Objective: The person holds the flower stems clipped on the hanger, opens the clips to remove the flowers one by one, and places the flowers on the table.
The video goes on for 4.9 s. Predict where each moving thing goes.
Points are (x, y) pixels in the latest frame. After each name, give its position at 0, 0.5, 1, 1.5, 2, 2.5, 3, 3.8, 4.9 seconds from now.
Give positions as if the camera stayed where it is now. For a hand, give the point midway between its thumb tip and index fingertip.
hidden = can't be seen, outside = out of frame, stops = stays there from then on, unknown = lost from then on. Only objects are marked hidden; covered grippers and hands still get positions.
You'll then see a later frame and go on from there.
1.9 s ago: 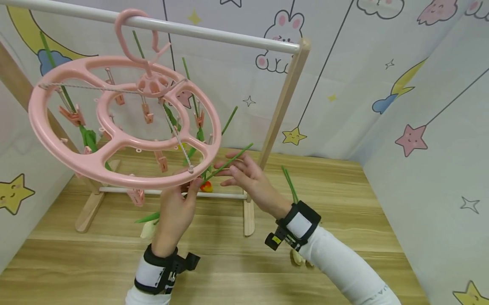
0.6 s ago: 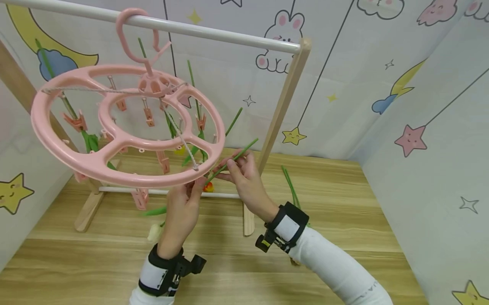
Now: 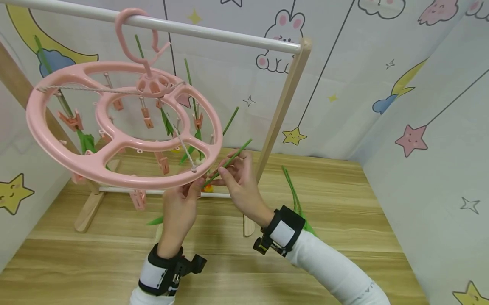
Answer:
white tulip: (206, 182) (206, 184) (212, 189) (239, 180) (256, 177) (288, 166) (306, 163) (325, 165) (317, 196)
left hand: (200, 177) (197, 179) (196, 178) (196, 177) (193, 176) (192, 176) stops
right hand: (221, 162) (214, 168) (224, 164) (244, 153) (263, 147) (292, 134) (306, 127) (314, 131) (298, 158)

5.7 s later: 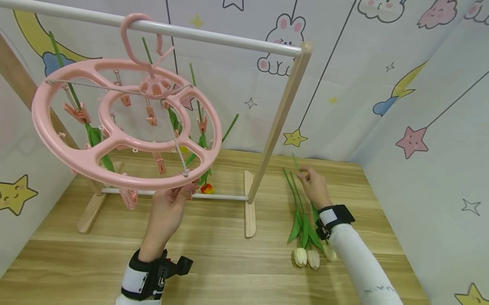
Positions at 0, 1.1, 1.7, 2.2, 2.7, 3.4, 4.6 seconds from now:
pink round clip hanger: (133, 123) (132, 122) (132, 122) (133, 125) (134, 128) (136, 133) (136, 134)
white tulip: (314, 210) (308, 216) (308, 219) (309, 220) (307, 204) stops
red-orange tulip: (211, 156) (211, 156) (211, 156) (211, 156) (211, 156) (211, 156) (223, 171)
left hand: (192, 180) (192, 180) (191, 179) (191, 180) (192, 181) (192, 184) (177, 180)
right hand: (293, 172) (290, 184) (287, 187) (289, 188) (271, 196) (228, 174) (216, 173)

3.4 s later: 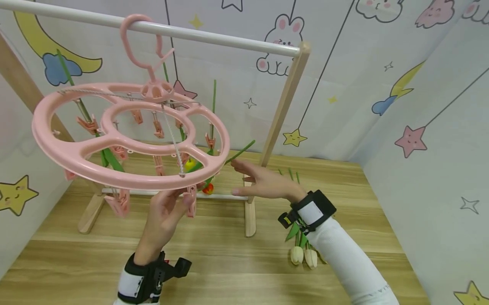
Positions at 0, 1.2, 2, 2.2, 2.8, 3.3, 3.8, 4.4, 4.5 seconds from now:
pink round clip hanger: (136, 133) (136, 134) (135, 132) (135, 132) (131, 127) stops
red-orange tulip: (225, 164) (223, 170) (217, 182) (211, 187) (205, 187) stops
left hand: (192, 184) (177, 180) (207, 185) (206, 179) (202, 181) (203, 181) (200, 176) (201, 179) (201, 180)
right hand: (228, 173) (216, 173) (214, 181) (211, 187) (223, 179) (227, 174) (230, 170) stops

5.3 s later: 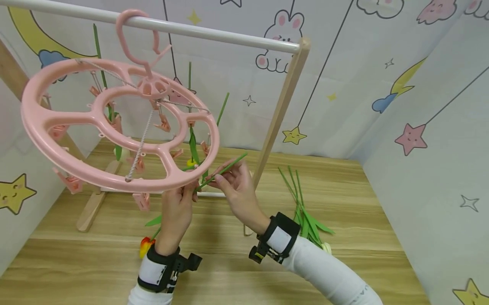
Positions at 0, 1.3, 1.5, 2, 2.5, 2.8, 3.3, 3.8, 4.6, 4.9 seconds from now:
red-orange tulip: (199, 188) (202, 192) (213, 191) (242, 188) (259, 183) (266, 185) (275, 182) (280, 175) (281, 186) (282, 193)
left hand: (193, 180) (190, 173) (189, 174) (187, 171) (186, 173) stops
right hand: (215, 170) (222, 168) (231, 163) (250, 156) (264, 151) (268, 151) (277, 147) (282, 138) (281, 147) (284, 155)

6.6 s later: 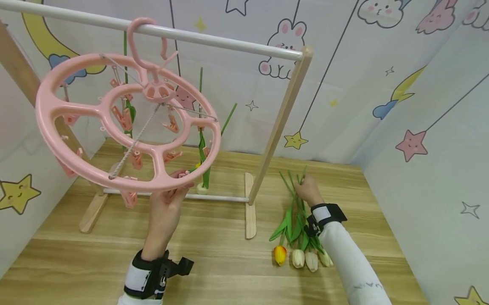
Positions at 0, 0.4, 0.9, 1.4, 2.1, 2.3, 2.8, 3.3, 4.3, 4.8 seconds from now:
pink round clip hanger: (133, 121) (133, 122) (134, 126) (135, 127) (137, 130) (136, 131) (138, 131) (139, 132) (139, 133) (137, 135)
white tulip: (207, 153) (207, 153) (207, 153) (207, 153) (207, 153) (207, 153) (207, 153) (207, 153) (228, 160) (225, 169)
left hand: (187, 177) (187, 177) (188, 177) (189, 178) (190, 182) (190, 181) (192, 181) (192, 182) (206, 192) (206, 188)
right hand: (295, 179) (296, 181) (298, 182) (296, 182) (290, 178) (283, 182) (255, 193) (222, 166) (221, 166) (218, 172)

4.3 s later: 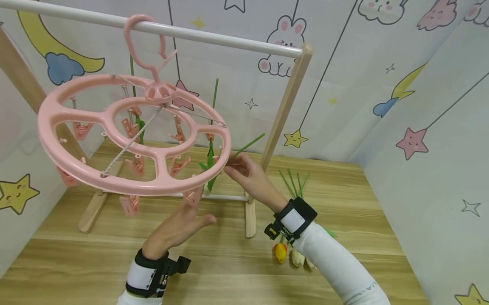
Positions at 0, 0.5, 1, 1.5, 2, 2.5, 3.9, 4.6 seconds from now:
pink round clip hanger: (138, 133) (136, 135) (132, 130) (137, 125) (134, 123) stops
white tulip: (228, 160) (224, 170) (210, 187) (205, 192) (198, 191) (198, 191) (202, 189) (200, 193)
left hand: (206, 191) (206, 187) (198, 180) (195, 176) (196, 183) stops
right hand: (221, 165) (217, 172) (209, 184) (204, 191) (215, 178) (223, 169) (221, 168) (218, 171)

